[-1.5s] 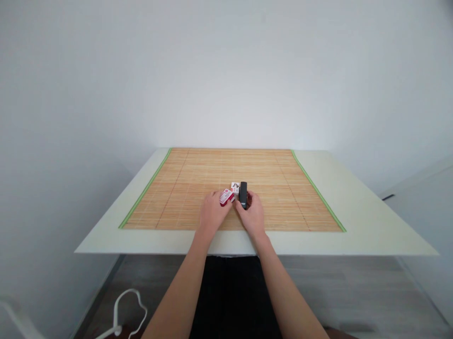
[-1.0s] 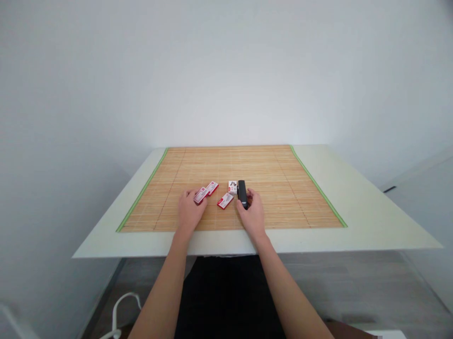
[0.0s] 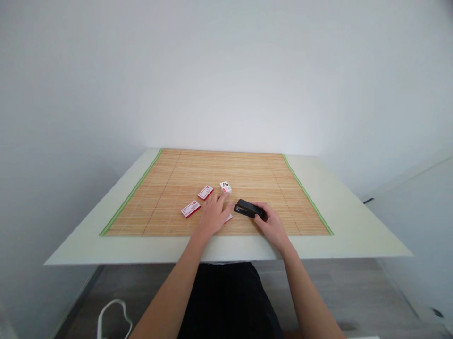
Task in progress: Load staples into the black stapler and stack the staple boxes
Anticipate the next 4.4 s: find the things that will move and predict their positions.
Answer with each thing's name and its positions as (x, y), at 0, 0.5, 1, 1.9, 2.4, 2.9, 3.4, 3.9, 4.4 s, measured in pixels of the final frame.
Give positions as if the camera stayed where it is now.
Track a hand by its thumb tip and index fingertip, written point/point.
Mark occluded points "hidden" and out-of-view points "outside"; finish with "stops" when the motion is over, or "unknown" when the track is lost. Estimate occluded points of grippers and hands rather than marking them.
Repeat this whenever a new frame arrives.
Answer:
black stapler: (250, 210) (226, 202) (241, 201) stops
left hand: (231, 203)/(230, 195) (225, 216)/(226, 208) (223, 219)/(222, 208) (223, 229)/(221, 217) (223, 227)/(218, 209) (223, 227)/(219, 209) (221, 227)/(218, 218) stops
right hand: (258, 216)/(253, 204) (225, 206)/(221, 199) (265, 199)/(265, 195) (243, 220)/(243, 214) (230, 213)/(230, 205) (219, 202)/(219, 203) (223, 221)/(223, 225) (236, 214)/(234, 212) (237, 226)/(235, 217)

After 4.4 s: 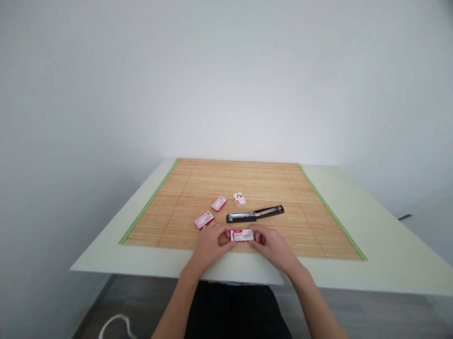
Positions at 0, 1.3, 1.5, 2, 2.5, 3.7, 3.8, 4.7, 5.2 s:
red and white staple box: (219, 203) (219, 203) (219, 203) (219, 203) (219, 203) (219, 200) (217, 202) (183, 197) (183, 197)
small white patterned box: (239, 199) (239, 199) (239, 199) (239, 199) (239, 199) (239, 199) (239, 199) (241, 199) (198, 201)
left hand: (235, 243)/(235, 231) (230, 241)/(231, 230) (232, 241)/(233, 230) (236, 246)/(236, 230) (237, 240)/(236, 223) (221, 211)/(226, 199) (217, 210)/(223, 200) (242, 202)/(243, 192) (209, 213)/(213, 202)
right hand: (252, 242)/(249, 232) (256, 242)/(254, 231) (255, 242)/(253, 230) (250, 243)/(249, 232) (281, 226)/(286, 217) (256, 220)/(253, 211) (256, 220)/(253, 211) (264, 223)/(263, 217) (262, 224)/(261, 218)

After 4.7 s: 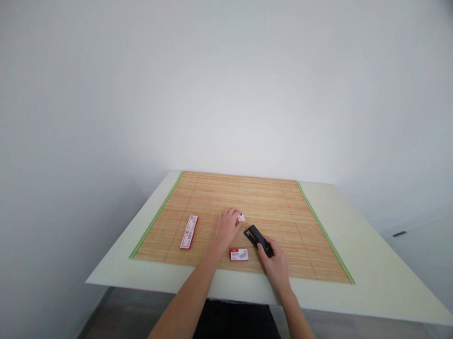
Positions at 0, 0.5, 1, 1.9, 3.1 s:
black stapler: (258, 240) (257, 240) (258, 241) (214, 235) (204, 233)
red and white staple box: (239, 254) (239, 254) (220, 246) (199, 242) (196, 239)
small white patterned box: (241, 218) (203, 219) stops
left hand: (243, 221)/(244, 212) (213, 232)/(217, 222) (223, 246)/(225, 236) (195, 224)/(194, 217) (191, 225)/(193, 221)
right hand: (262, 245)/(261, 238) (260, 246)/(260, 239) (261, 246)/(261, 239) (215, 252)/(215, 240) (203, 250)/(207, 234)

